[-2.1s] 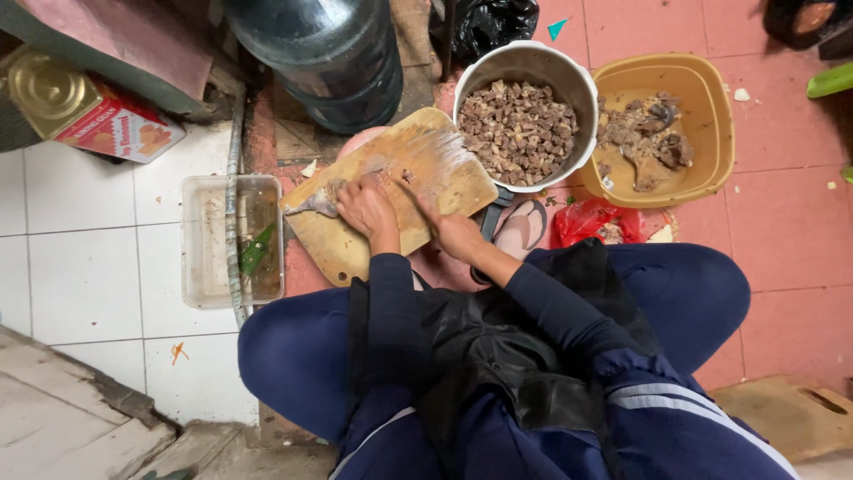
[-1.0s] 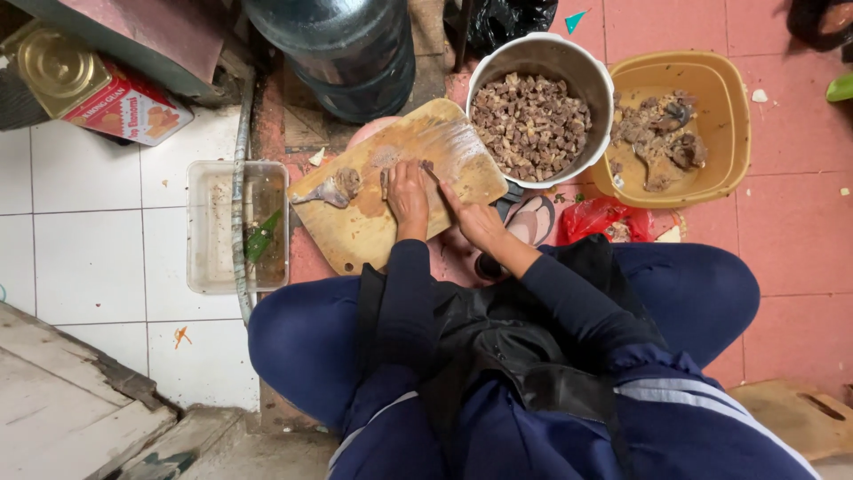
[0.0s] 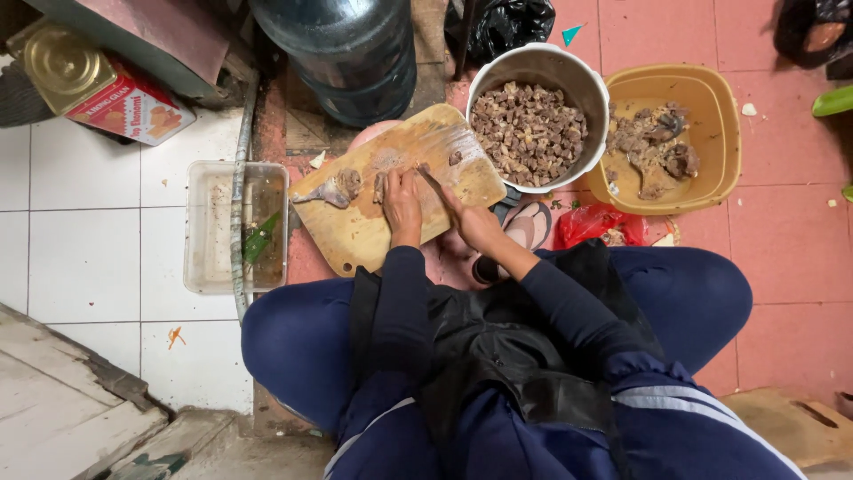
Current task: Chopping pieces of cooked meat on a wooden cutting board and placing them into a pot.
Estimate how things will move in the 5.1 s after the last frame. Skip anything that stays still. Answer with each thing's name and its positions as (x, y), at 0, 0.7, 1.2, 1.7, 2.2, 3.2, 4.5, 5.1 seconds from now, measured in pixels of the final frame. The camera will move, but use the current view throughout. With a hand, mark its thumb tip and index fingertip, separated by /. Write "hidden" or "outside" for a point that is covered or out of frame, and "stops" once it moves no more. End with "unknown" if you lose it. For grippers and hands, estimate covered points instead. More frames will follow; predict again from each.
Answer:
kitchen knife with red handle: (436, 185) (429, 188) (455, 171) (433, 181) (410, 185) (419, 178) (401, 172) (436, 165)
brown slab of cooked meat: (386, 185) (386, 185) (398, 178) (388, 179) (395, 174) (395, 166) (389, 168) (399, 182)
left hand: (410, 178)/(414, 174) (412, 177)/(411, 175) (408, 181)/(398, 173) (395, 176)/(387, 167) (389, 178)/(387, 170) (398, 176)/(396, 173) (392, 181)/(391, 178) (409, 188)/(404, 179)
right hand: (455, 218)/(445, 186) (451, 214)/(434, 186) (461, 201)/(454, 169) (456, 215)/(440, 184) (439, 208)/(416, 186) (439, 202)/(420, 176) (434, 181)/(400, 167) (455, 189)/(438, 165)

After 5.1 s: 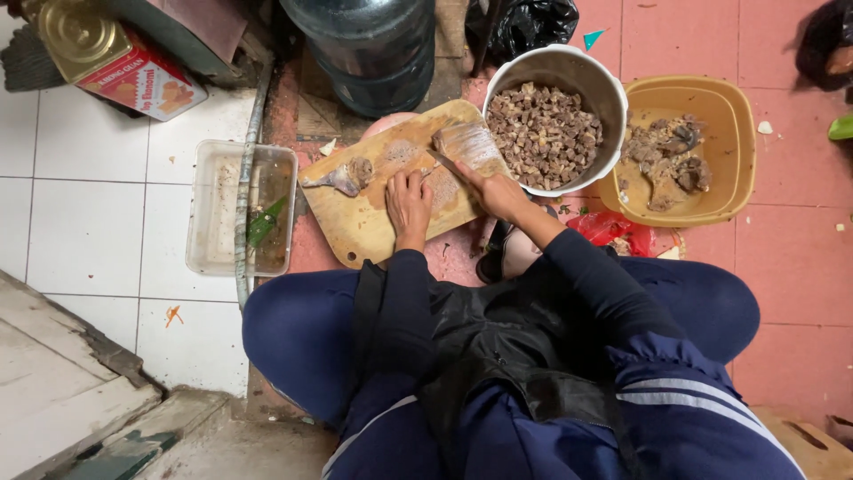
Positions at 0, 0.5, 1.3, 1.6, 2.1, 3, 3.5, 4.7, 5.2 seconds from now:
kitchen knife with red handle: (453, 163) (462, 166) (443, 177) (467, 182) (442, 175) (488, 157) (434, 161) (478, 159) (438, 179)
brown slab of cooked meat: (414, 177) (392, 176) (431, 176) (429, 174) (428, 177) (430, 158) (423, 164) stops
left hand: (424, 184)/(421, 175) (398, 179)/(396, 180) (442, 177)/(440, 172) (441, 176)/(439, 173) (439, 176)/(440, 174) (440, 163)/(438, 154) (435, 162)/(433, 158) (428, 173)/(420, 161) (426, 177)/(426, 171)
right hand: (470, 189)/(456, 164) (483, 194)/(467, 166) (464, 203)/(446, 174) (479, 210)/(472, 181) (471, 201)/(451, 173) (492, 193)/(487, 156) (457, 194)/(441, 162) (503, 184)/(485, 157) (468, 208)/(448, 181)

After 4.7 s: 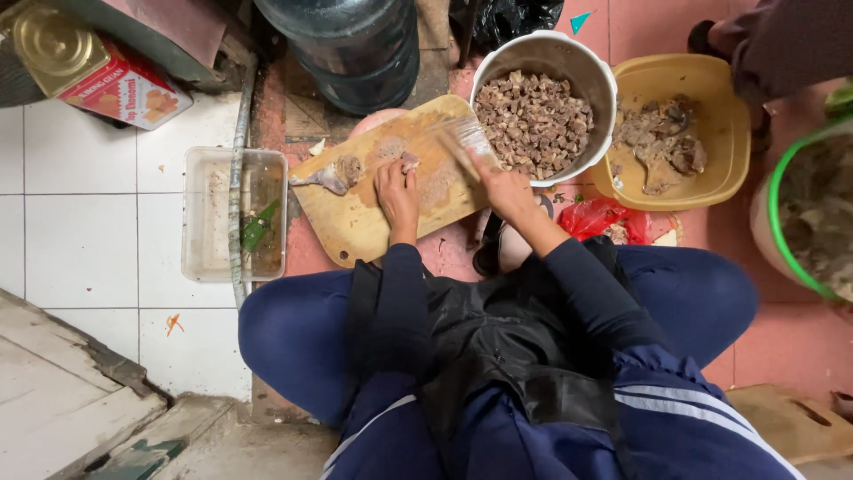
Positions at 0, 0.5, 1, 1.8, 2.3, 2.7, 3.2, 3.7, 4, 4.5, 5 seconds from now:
kitchen knife with red handle: (462, 155) (423, 178) (434, 184) (435, 178) (446, 177) (435, 180) (419, 181) (434, 178) (519, 134) (549, 79) (553, 149)
tapered chunk of cooked meat: (339, 175) (339, 175) (339, 175) (339, 175) (339, 175) (339, 175) (339, 175) (373, 173) (371, 176) (391, 155) (353, 180)
left hand: (414, 173)/(404, 161) (412, 176)/(411, 170) (407, 172)/(403, 166) (422, 167)/(422, 163) (422, 180)/(416, 174) (412, 178)/(413, 171) (409, 178)/(409, 173) (376, 175)/(364, 151) (390, 160)/(370, 137) outside (337, 205)/(345, 165)
right hand: (488, 178)/(469, 153) (455, 205)/(433, 179) (460, 213)/(444, 184) (461, 199)/(439, 175) (468, 205)/(455, 174) (462, 208)/(444, 182) (448, 209)/(428, 183) (442, 209)/(439, 201) (518, 167)/(522, 135) (556, 86)/(562, 90) (566, 159)/(570, 162)

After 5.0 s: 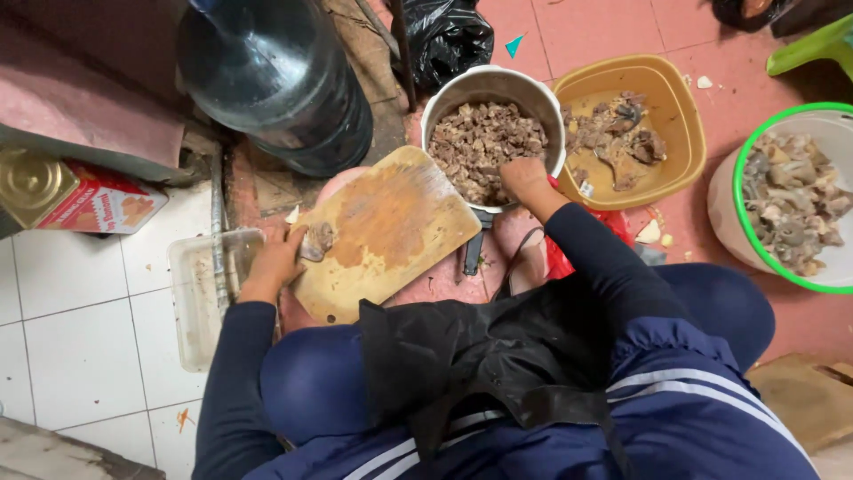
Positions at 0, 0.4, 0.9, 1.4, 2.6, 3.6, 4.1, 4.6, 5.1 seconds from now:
kitchen knife with red handle: (496, 171) (476, 130) (431, 156) (415, 190) (369, 212) (373, 220) (384, 227) (388, 232) (410, 197)
tapered chunk of cooked meat: (315, 241) (332, 210) (364, 175) (370, 216) (352, 228) (351, 232) (353, 232) (352, 231) (365, 221)
left hand: (304, 268)/(304, 229) (328, 225)/(318, 205) (355, 184)/(380, 165) (365, 223)/(372, 209) (372, 212)/(368, 212) (371, 221)/(364, 220) (370, 219)/(361, 216) (365, 222)/(353, 217) (373, 230)/(346, 212)
right hand: (510, 178)/(515, 179) (496, 148)/(488, 119) (452, 174)/(449, 163) (436, 210)/(437, 198) (406, 233)/(377, 211) (405, 240)/(380, 220) (419, 247)/(396, 230) (416, 254)/(395, 233) (432, 226)/(410, 196)

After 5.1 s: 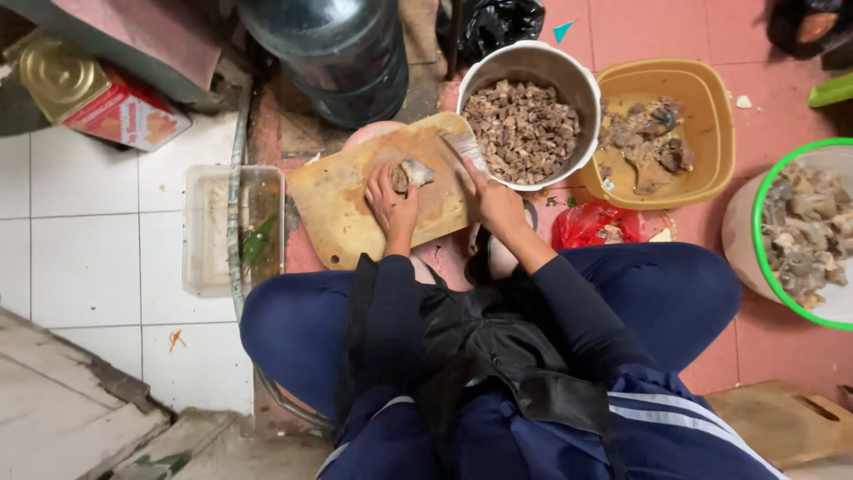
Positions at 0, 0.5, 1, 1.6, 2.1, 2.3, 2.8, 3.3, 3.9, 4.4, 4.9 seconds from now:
kitchen knife with red handle: (462, 159) (413, 169) (413, 167) (434, 194) (457, 166) (469, 164) (441, 179) (451, 183) (420, 164) (436, 185) (443, 185)
tapered chunk of cooked meat: (409, 175) (403, 178) (406, 175) (400, 178) (369, 175) stops
grayish strip of cooked meat: hidden hidden hidden (428, 175) (428, 175) (429, 163) (423, 165) (420, 165) (411, 168) (410, 170) (402, 172)
left hand: (413, 187)/(390, 163) (417, 177)/(404, 168) (414, 173)/(404, 165) (410, 172)/(404, 165) (414, 167)/(413, 153) (429, 172)/(428, 166) (427, 172)/(427, 164) (426, 170)/(426, 166) (420, 172)/(422, 166) (418, 171)/(417, 168) (411, 174)/(414, 170)
right hand: (479, 193)/(463, 157) (442, 199)/(419, 171) (438, 198)/(418, 167) (458, 231)/(440, 199) (471, 201)/(460, 169) (483, 198)/(474, 165) (467, 209)/(445, 177) (466, 207)/(457, 180) (447, 197)/(426, 165) (464, 210)/(443, 183) (462, 211)/(450, 182)

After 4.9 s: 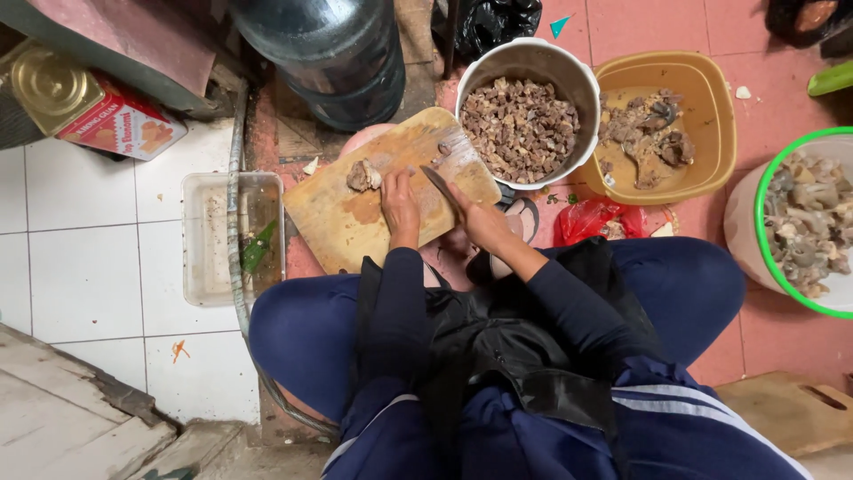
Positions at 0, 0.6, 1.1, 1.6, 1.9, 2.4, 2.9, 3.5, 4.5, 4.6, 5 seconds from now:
kitchen knife with red handle: (441, 188) (438, 198) (479, 155) (446, 175) (425, 181) (420, 176) (432, 170) (402, 170) (429, 192) (430, 194) (455, 176)
tapered chunk of cooked meat: (364, 176) (364, 176) (405, 177) (400, 180) (405, 179) (402, 174) (401, 177) (393, 183) (375, 174) (375, 172) (387, 192)
left hand: (410, 178)/(413, 173) (399, 177)/(400, 175) (407, 190)/(393, 173) (399, 180)/(387, 165) (406, 178)/(394, 167) (400, 171)/(396, 164) (400, 171)/(381, 160) (406, 177)/(395, 171) (382, 166)/(376, 164) (384, 165)/(377, 161) (421, 174)/(419, 165)
right hand: (461, 213)/(448, 185) (455, 217)/(443, 191) (490, 188)/(483, 155) (465, 213)/(452, 179) (459, 213)/(434, 187) (457, 213)/(431, 184) (452, 208)/(439, 175) (430, 201)/(407, 172) (454, 230)/(440, 196) (454, 223)/(442, 195) (473, 205)/(461, 179)

